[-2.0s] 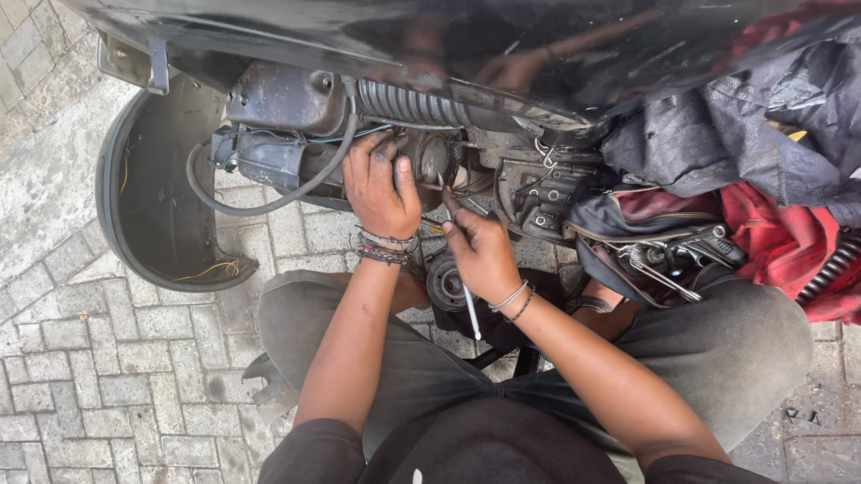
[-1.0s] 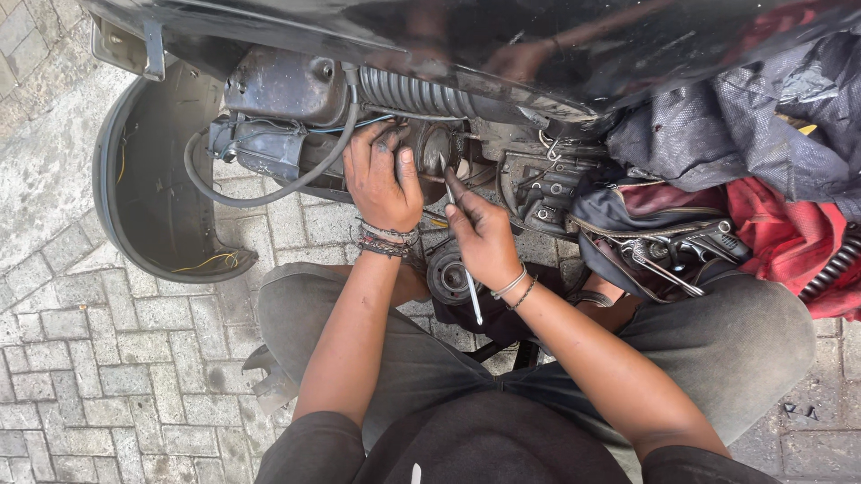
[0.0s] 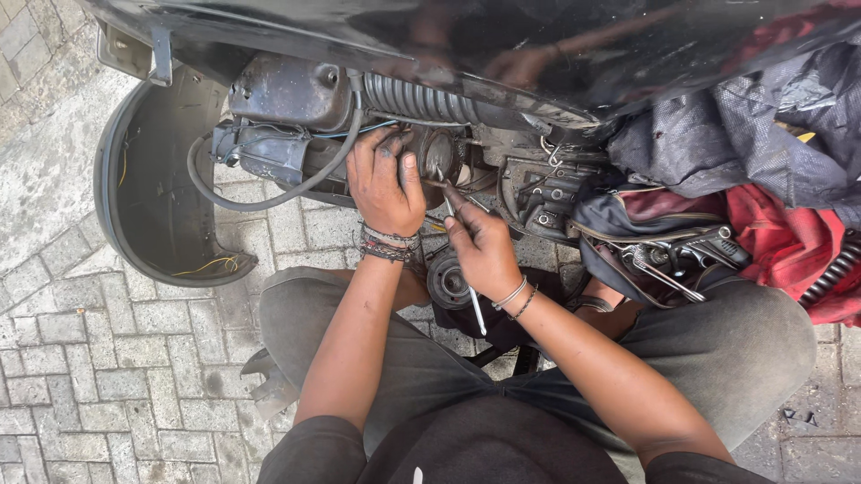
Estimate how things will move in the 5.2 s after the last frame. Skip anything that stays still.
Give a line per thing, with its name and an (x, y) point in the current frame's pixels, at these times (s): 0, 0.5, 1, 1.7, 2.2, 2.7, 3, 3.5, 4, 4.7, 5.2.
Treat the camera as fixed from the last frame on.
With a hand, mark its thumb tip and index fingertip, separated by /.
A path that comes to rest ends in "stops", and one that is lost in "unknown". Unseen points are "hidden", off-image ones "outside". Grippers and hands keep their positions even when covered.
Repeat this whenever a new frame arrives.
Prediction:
thin silver metal tool: (461, 253) (467, 244) (469, 236) (473, 244) (472, 230) (475, 240) (474, 242) (470, 235) stops
right hand: (452, 222)/(445, 191) (455, 206)/(442, 172) (459, 206)/(448, 172) (455, 204)/(434, 189) (449, 210)/(436, 177) (454, 205)/(444, 175) (454, 210)/(445, 183) (452, 205)/(444, 176) stops

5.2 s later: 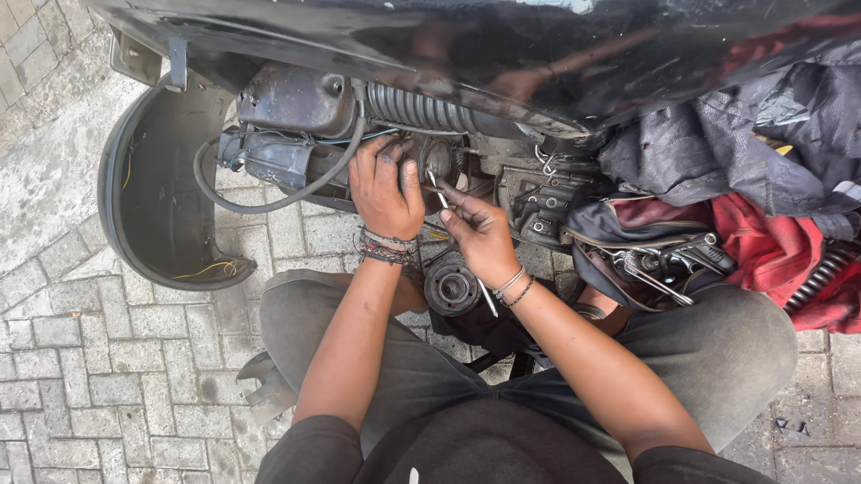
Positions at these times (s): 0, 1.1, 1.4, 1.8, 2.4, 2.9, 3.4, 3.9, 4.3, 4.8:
left hand: (410, 162)/(408, 149) (411, 161)/(408, 150) (410, 161)/(408, 150) (412, 159)/(409, 148) (342, 220)/(323, 220) (330, 199)/(309, 191) (329, 204)/(310, 196) unknown

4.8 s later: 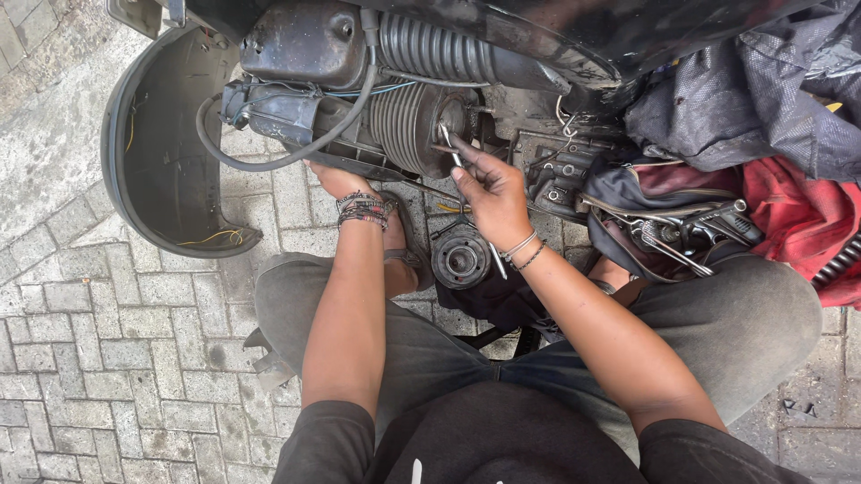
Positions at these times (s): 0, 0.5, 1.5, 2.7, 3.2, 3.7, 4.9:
right hand: (457, 171)/(455, 141) (455, 182)/(454, 152) (453, 183)/(450, 155) (455, 182)/(448, 156) (451, 187)/(444, 159) (454, 185)/(447, 158) (453, 188)/(442, 164)

